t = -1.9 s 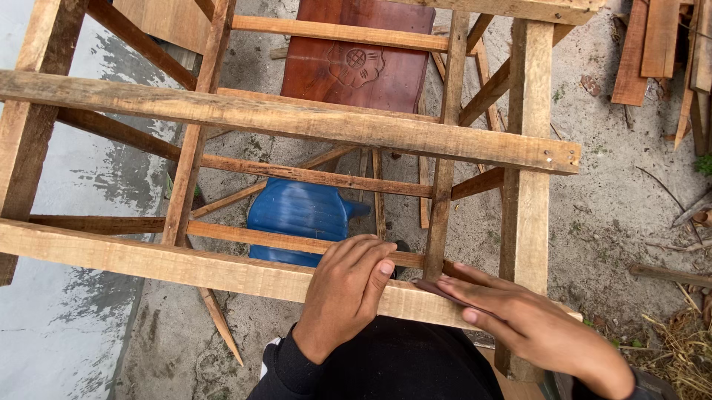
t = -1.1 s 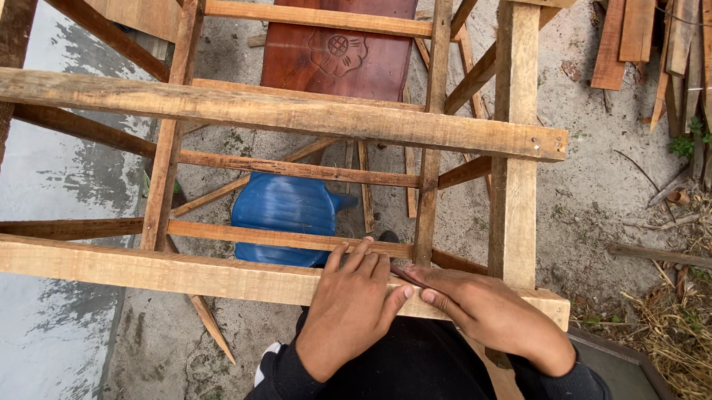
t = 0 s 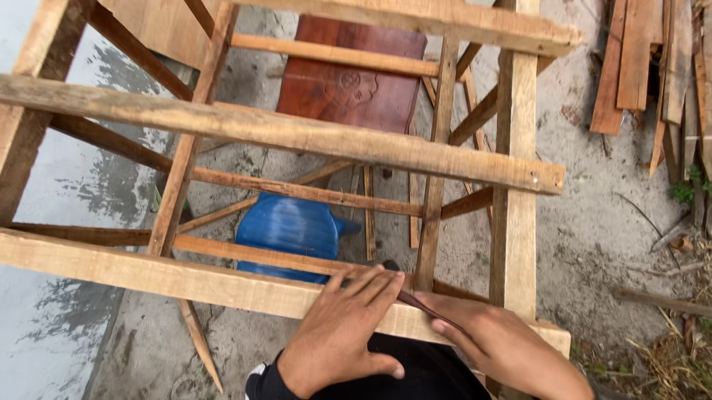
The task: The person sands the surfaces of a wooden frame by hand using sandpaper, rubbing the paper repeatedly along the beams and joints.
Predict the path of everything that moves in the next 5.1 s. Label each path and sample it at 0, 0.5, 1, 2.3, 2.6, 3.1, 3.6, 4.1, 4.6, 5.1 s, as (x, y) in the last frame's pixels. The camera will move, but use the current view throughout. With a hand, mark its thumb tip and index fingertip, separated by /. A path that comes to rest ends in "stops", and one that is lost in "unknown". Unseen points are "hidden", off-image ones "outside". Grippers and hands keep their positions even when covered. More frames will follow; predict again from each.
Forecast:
dark red sandpaper sheet: (423, 307) (454, 306) (452, 300) (410, 299) (400, 302) (473, 297) (459, 318) (457, 305) (409, 286) hidden
left hand: (399, 378)/(395, 274) (433, 380)/(426, 289) (429, 370)/(408, 279) (403, 360)/(390, 274) (406, 344)/(385, 264) (435, 357)/(419, 277) (441, 367)/(434, 274) (427, 348)/(419, 269) (395, 354)/(391, 260) (402, 349)/(392, 262)
right hand: (436, 325)/(421, 290) (460, 321)/(437, 297) (465, 316)/(449, 295) (419, 316)/(400, 290) (386, 314)/(379, 284) (491, 324)/(481, 292) (451, 352)/(446, 291) (450, 350)/(444, 278) (411, 349)/(419, 280) (387, 332)/(401, 275)

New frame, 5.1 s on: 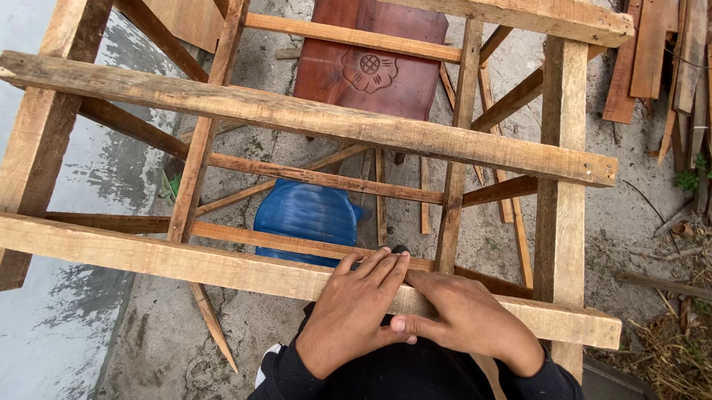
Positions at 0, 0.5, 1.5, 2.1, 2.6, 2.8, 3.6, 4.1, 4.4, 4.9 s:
dark red sandpaper sheet: hidden hidden hidden (404, 265) (409, 264) (434, 280) (392, 278) (410, 284) (423, 288) (404, 290)
left hand: (413, 344)/(400, 259) (417, 346)/(398, 251) (415, 355)/(417, 256) (391, 329)/(391, 247) (389, 333)/(387, 246) (389, 335)/(389, 249) (381, 327)/(381, 251) (383, 319)/(385, 256) (380, 319)/(386, 258) (377, 306)/(387, 252)
right hand: (397, 328)/(407, 272) (387, 327)/(396, 269) (394, 318)/(414, 278) (397, 328)/(412, 263) (403, 319)/(407, 255) (421, 339)/(433, 270) (363, 313)/(390, 274) (370, 301)/(397, 275) (370, 322)/(405, 268) (373, 296)/(397, 269)

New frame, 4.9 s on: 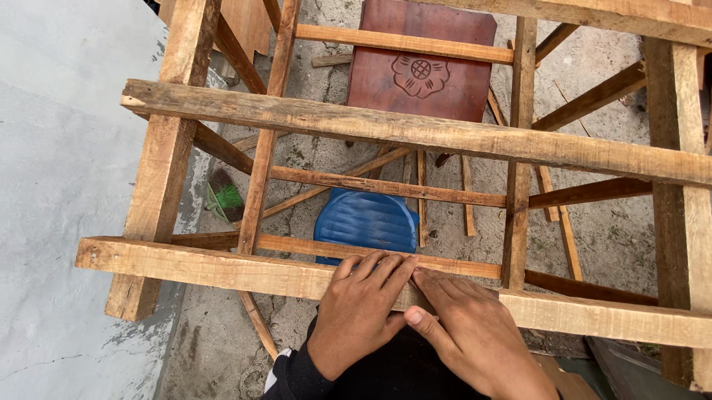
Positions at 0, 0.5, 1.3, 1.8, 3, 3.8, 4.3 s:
dark red sandpaper sheet: (436, 293) (436, 275) hidden hidden (422, 286) hidden hidden
left hand: (410, 314)/(408, 258) (416, 336)/(403, 252) (421, 340)/(399, 254) (421, 336)/(402, 256) (424, 358)/(410, 263) (362, 345)/(356, 242) (354, 342)/(346, 243)
right hand: (408, 307)/(423, 272) (456, 285)/(446, 272) (397, 268)/(422, 297) (421, 269)/(443, 305) (429, 296)/(432, 280) (372, 258)/(379, 259) (365, 250)/(374, 258)

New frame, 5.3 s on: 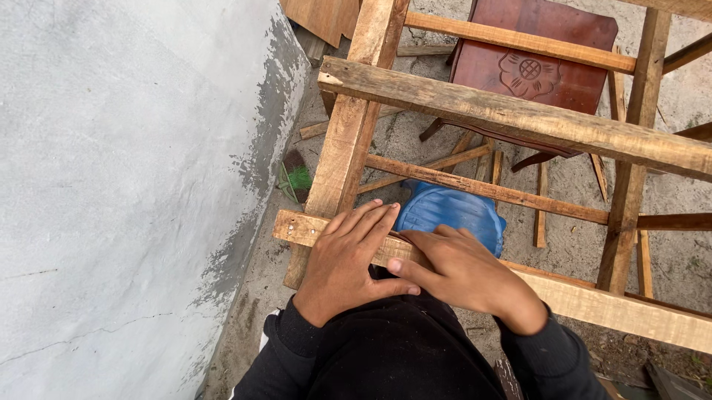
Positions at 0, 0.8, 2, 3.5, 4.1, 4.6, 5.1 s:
dark red sandpaper sheet: (405, 240) (389, 254) (405, 254) (379, 268) (387, 272) (368, 282) (338, 261)
left hand: (417, 299)/(392, 210) (372, 310)/(360, 213) (335, 278)/(343, 188) (303, 240)/(350, 223) (327, 239)/(356, 224) (314, 231)/(346, 229) (294, 218)/(332, 225)
right hand: (396, 264)/(410, 248) (372, 274)/(389, 236) (372, 256)/(386, 225) (311, 259)/(332, 245) (311, 265)/(331, 248) (292, 265)/(313, 259) (285, 233)/(302, 245)

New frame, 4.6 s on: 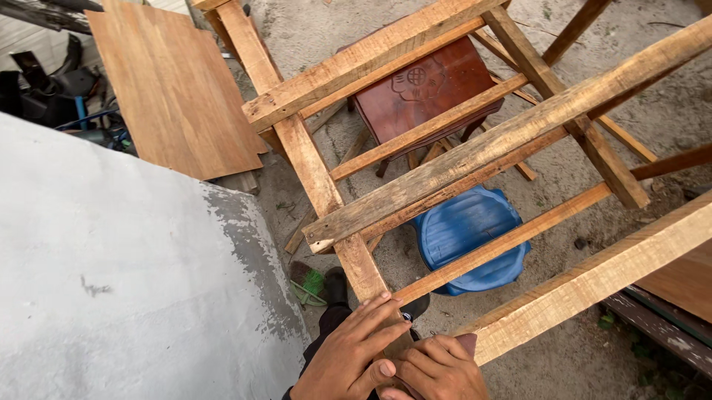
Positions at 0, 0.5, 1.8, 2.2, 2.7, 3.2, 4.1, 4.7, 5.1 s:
dark red sandpaper sheet: (451, 352) (418, 356) (420, 358) (410, 353) (402, 363) (362, 308) (365, 315) (352, 292) (354, 296)
left hand: (393, 363)/(404, 323) (366, 360)/(389, 326) (368, 358)/(385, 334) (350, 351)/(360, 340) (321, 307)/(328, 293) (327, 238)/(341, 256) (317, 258)/(316, 283) (318, 279)/(313, 285) (307, 263)/(301, 264)
right hand: (382, 385)/(393, 363) (362, 368)/(378, 362) (360, 373)/(368, 368) (353, 368)/(359, 366) (340, 351)/(353, 361) (325, 276)/(360, 270) (347, 291)/(373, 289) (339, 290)/(359, 282) (340, 290)/(360, 284)

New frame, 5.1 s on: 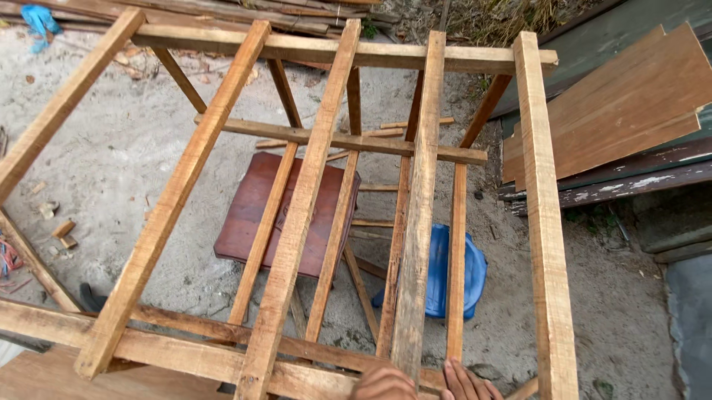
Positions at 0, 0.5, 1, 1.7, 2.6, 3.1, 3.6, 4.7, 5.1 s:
dark red sandpaper sheet: (471, 376) (477, 378) (484, 380) (402, 360) (365, 363) (354, 339) (341, 355) (330, 359) (333, 344)
left hand: (418, 395)/(412, 399) (423, 394)/(429, 355) (414, 393)/(425, 354) (343, 364)/(350, 335) (301, 338)/(310, 332) (303, 344)/(309, 341) (311, 367)/(325, 338) (314, 350)/(329, 328) (327, 337)/(332, 316)
right hand: (445, 377)/(451, 354) outside/(450, 375) (470, 381)/(475, 360) (378, 359)/(419, 322) (330, 337)/(349, 313) (328, 334)/(336, 330) (319, 368)/(325, 355) (319, 354)/(338, 350) (319, 356)/(341, 322)

